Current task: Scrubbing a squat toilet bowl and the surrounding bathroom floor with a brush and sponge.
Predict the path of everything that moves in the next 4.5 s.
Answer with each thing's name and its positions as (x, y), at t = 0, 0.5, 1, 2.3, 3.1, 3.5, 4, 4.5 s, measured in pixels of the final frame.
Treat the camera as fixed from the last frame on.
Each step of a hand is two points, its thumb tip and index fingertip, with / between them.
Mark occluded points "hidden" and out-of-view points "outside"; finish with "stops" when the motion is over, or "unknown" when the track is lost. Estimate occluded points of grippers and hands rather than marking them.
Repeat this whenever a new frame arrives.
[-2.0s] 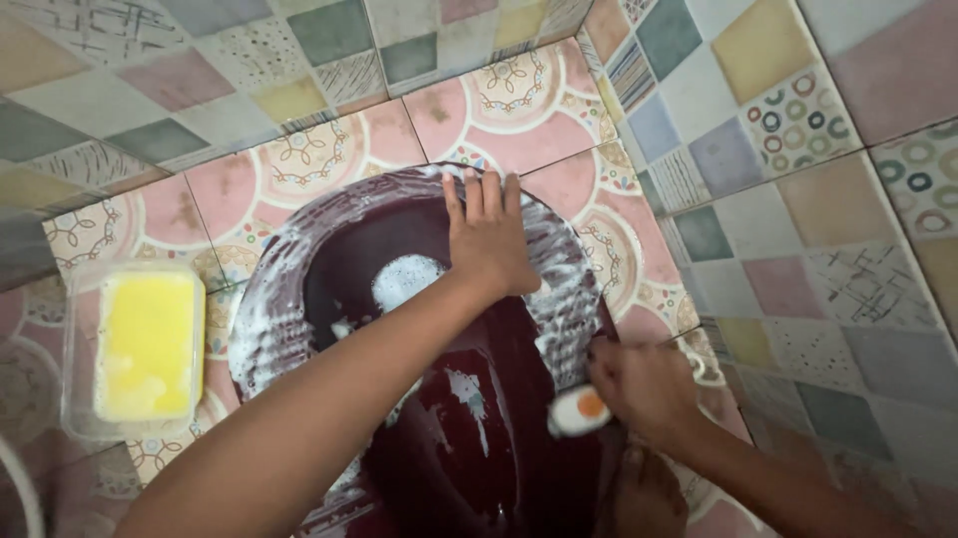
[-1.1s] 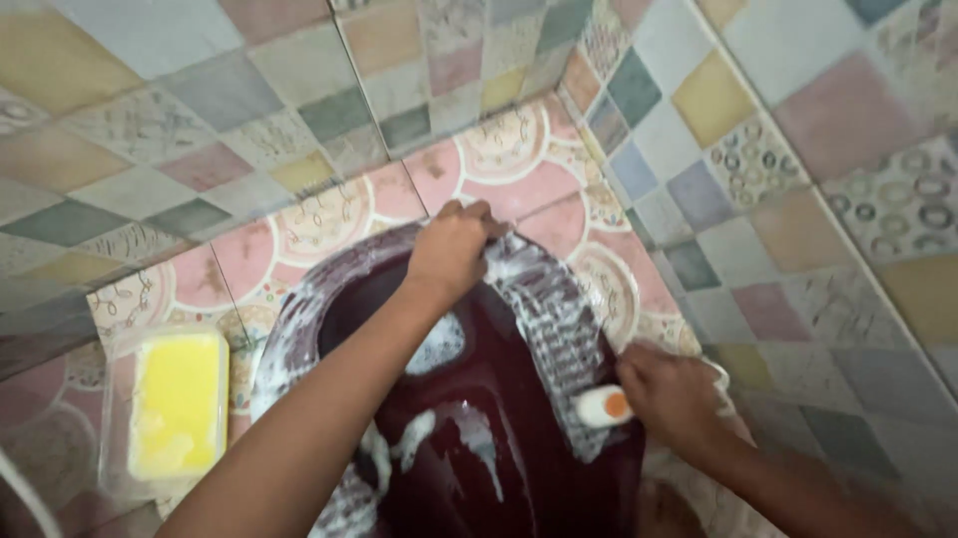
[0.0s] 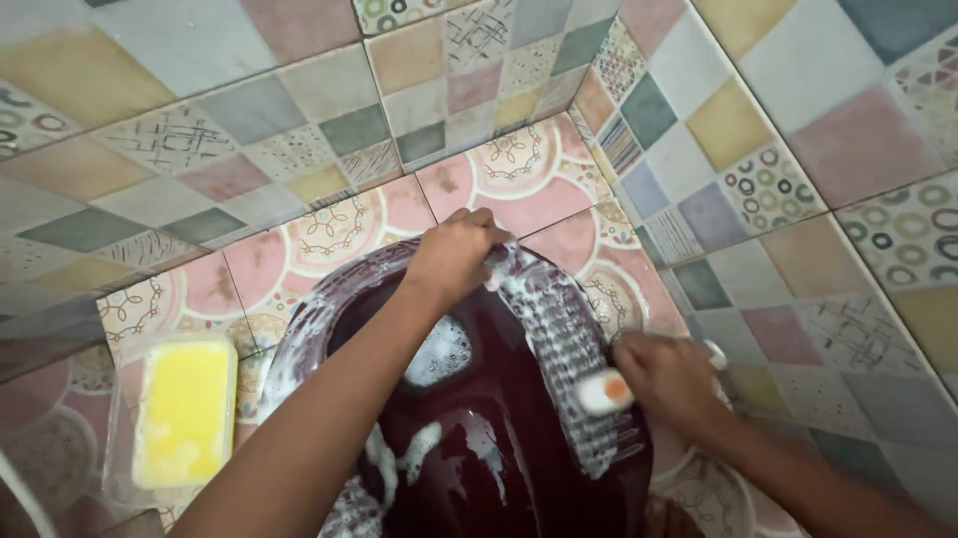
white scrub brush with orange dot: (615, 389) (630, 419) (594, 366) (623, 375) (548, 270) (604, 351) (646, 395) (639, 447)
left hand: (480, 273)/(509, 242) (481, 256)/(504, 243) (481, 272)/(504, 250) (482, 267)/(510, 252) (488, 264)/(517, 254) (489, 261)/(518, 250) stops
right hand: (621, 348)/(631, 357) (630, 378)/(638, 384) (592, 333)/(613, 346) (629, 335)/(637, 350) (565, 235)/(576, 247) (614, 311)/(626, 325) (654, 354)/(661, 362) (644, 388)/(651, 396)

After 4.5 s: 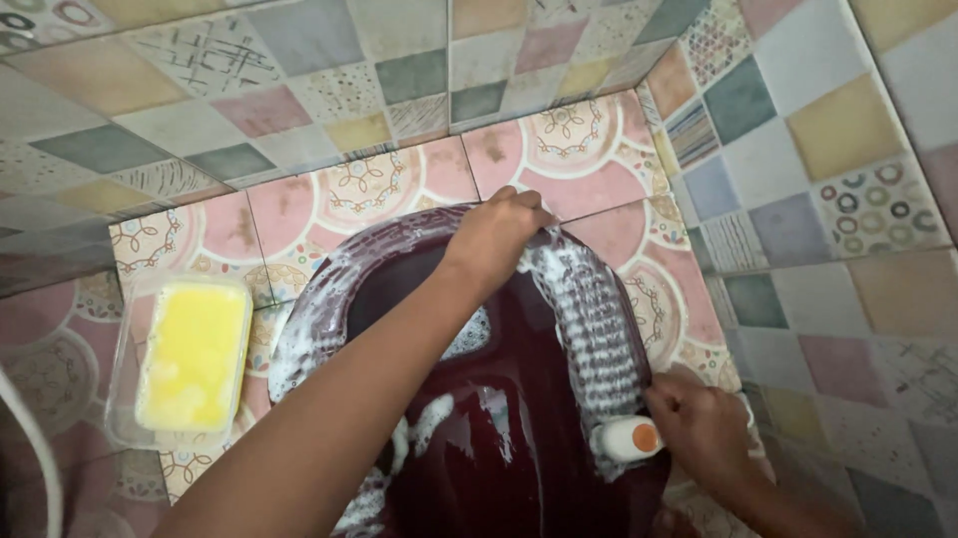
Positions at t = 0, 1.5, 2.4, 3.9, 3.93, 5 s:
white scrub brush with orange dot: (644, 436) (392, 250) (315, 302) (317, 274) (313, 271) (327, 253)
left hand: (518, 237)/(551, 226) (260, 375)/(268, 324) (311, 381)/(263, 342) (315, 374)/(296, 337) (315, 374)/(296, 338) (330, 364)/(309, 330)
right hand: (656, 379)/(660, 387) (403, 200)/(412, 208) (294, 271)/(311, 267) (300, 232)/(317, 230) (299, 230)/(316, 229) (316, 223)/(333, 217)

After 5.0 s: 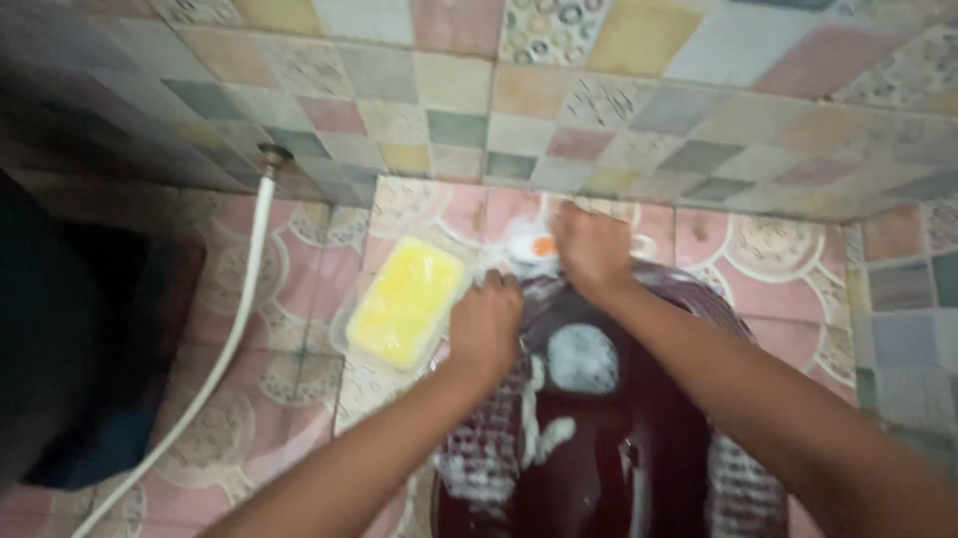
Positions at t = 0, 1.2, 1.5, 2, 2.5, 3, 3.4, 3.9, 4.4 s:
white scrub brush with orange dot: (543, 245) (615, 271) (555, 267) (659, 413) (723, 398) (650, 364) (373, 186) (390, 162) (365, 160)
clear plastic tub of yellow soap: (403, 303) (403, 303) (403, 303) (403, 303) (403, 303) (403, 303) (403, 303) (347, 241) (394, 215)
left hand: (498, 331)/(502, 294) (476, 322)/(493, 275) (464, 316)/(477, 279) (469, 316)/(506, 271) (462, 310)/(496, 265) (445, 295)/(455, 286) (295, 240)/(278, 208) (273, 228)/(295, 207) (301, 222)/(308, 189)
right hand: (558, 219)/(568, 222) (639, 246)/(643, 253) (575, 244)/(580, 247) (682, 376)/(689, 382) (747, 372)/(755, 388) (667, 337)/(682, 361) (385, 222)/(395, 173) (402, 187)/(408, 173) (399, 166)/(374, 133)

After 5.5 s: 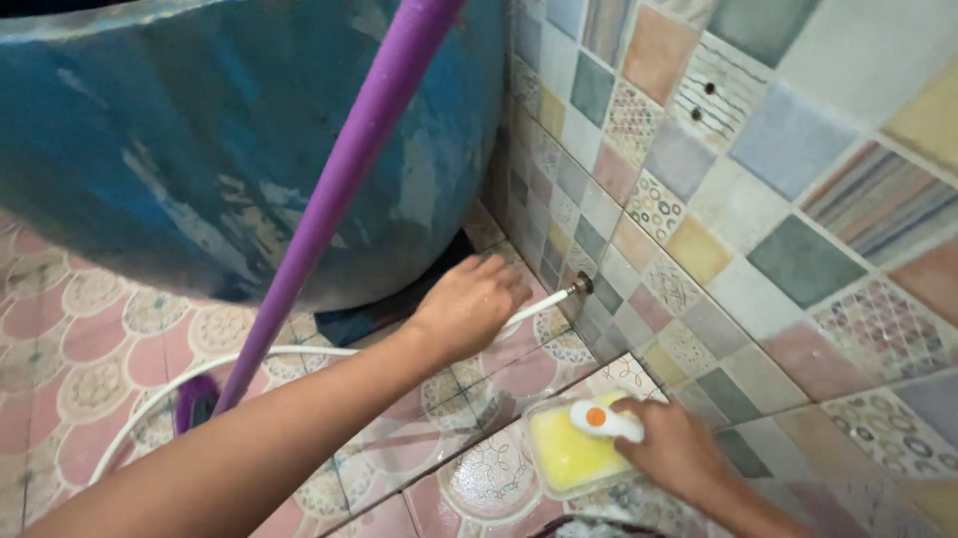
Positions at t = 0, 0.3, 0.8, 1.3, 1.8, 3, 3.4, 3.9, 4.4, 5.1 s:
white scrub brush with orange dot: (600, 420) (581, 310) (524, 218) (520, 229) (522, 232) (591, 311) (621, 355) (577, 351) (622, 330) (614, 329)
clear plastic tub of yellow soap: (579, 445) (579, 445) (579, 445) (579, 445) (579, 445) (579, 445) (566, 413) (550, 401) (559, 397) (487, 254)
left hand: (502, 311)/(513, 303) (487, 262)/(498, 257) (489, 265)/(489, 267) (508, 250)/(513, 247) (522, 247)/(540, 239) (530, 289)/(522, 278) (555, 356)/(563, 349) (530, 342)/(537, 332) (504, 385)/(510, 370) (453, 272)/(457, 265)
right hand: (616, 443)/(610, 403) (588, 342)/(603, 322) (527, 244)/(533, 243) (526, 257)/(524, 245) (509, 262)/(519, 241) (614, 324)/(626, 325) (645, 373)/(643, 357) (603, 376)/(605, 359) (632, 369)/(647, 370) (628, 367)/(640, 363)

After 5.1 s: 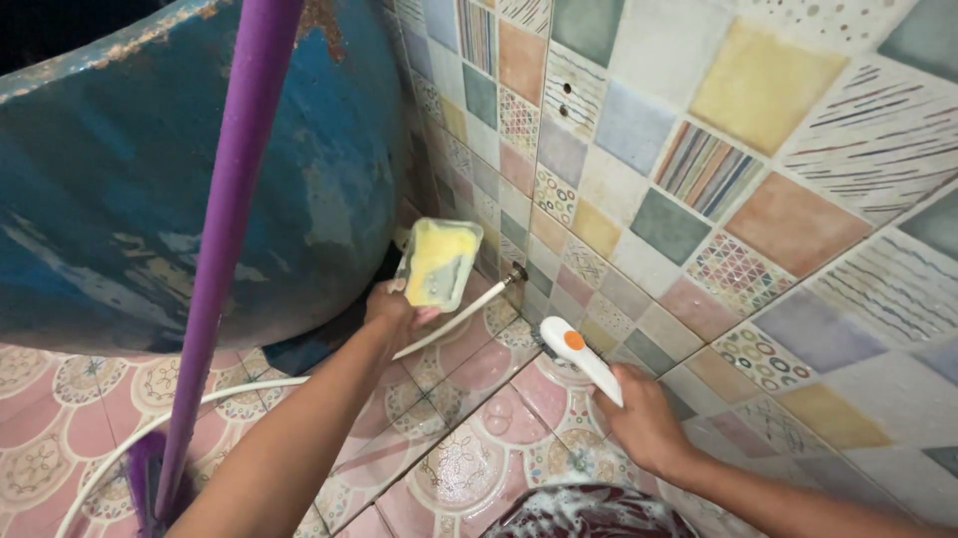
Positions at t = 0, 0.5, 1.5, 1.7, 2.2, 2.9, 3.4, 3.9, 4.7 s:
white scrub brush with orange dot: (578, 350) (541, 342) (603, 537) stops
clear plastic tub of yellow soap: (439, 265) (488, 356) (548, 534) stops
purple long-handled floor brush: (225, 232) (225, 232) (225, 232) (213, 202) (328, 75) outside outside hidden hidden
left hand: (401, 290)/(406, 280) (436, 371)/(449, 342) (298, 442)/(304, 399) (84, 514)/outside (268, 340)/(236, 323) (575, 167)/(482, 119) unknown
right hand: (595, 390)/(607, 383) (571, 379)/(583, 365) (355, 271)/(363, 210) (11, 104)/(110, 82) unknown

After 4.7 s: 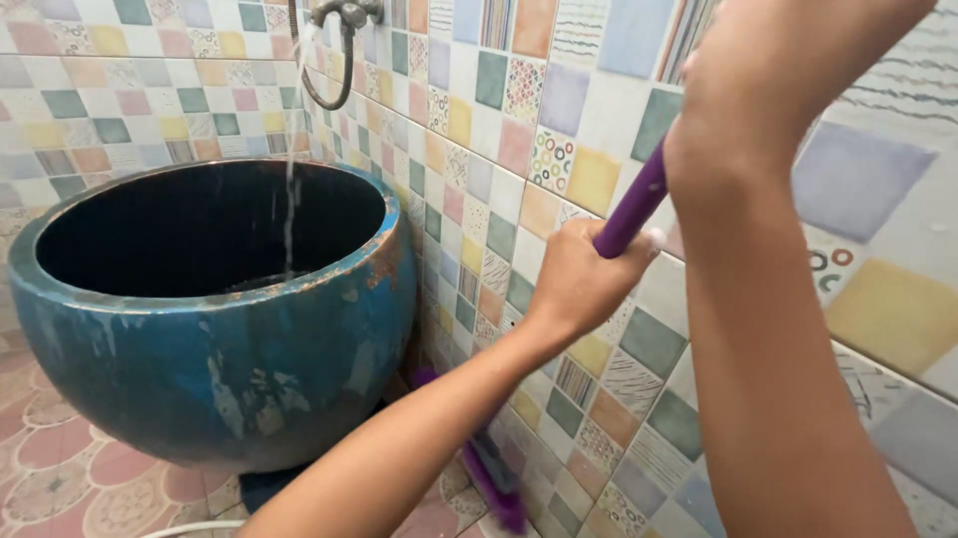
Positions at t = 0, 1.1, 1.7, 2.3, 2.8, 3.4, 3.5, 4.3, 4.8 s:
purple long-handled floor brush: (621, 227) (652, 345) (509, 410) (489, 433) (494, 427) (509, 431) (559, 453) (494, 461) (572, 470)
left hand: (651, 237)/(620, 274) (687, 320)/(656, 352) (498, 372)/(480, 388) (482, 400)/(468, 402) (485, 393)/(477, 391) (517, 421)/(506, 415) (561, 446)/(548, 437) (478, 458)/(474, 452) (546, 463)/(547, 459)
right hand: outside/(779, 10) (768, 215)/(738, 264) (512, 401)/(522, 416) (489, 434)/(487, 445) (510, 445)/(503, 453) (548, 442)/(525, 440) (615, 465)/(596, 450) (556, 454)/(534, 458) (632, 461)/(618, 476)

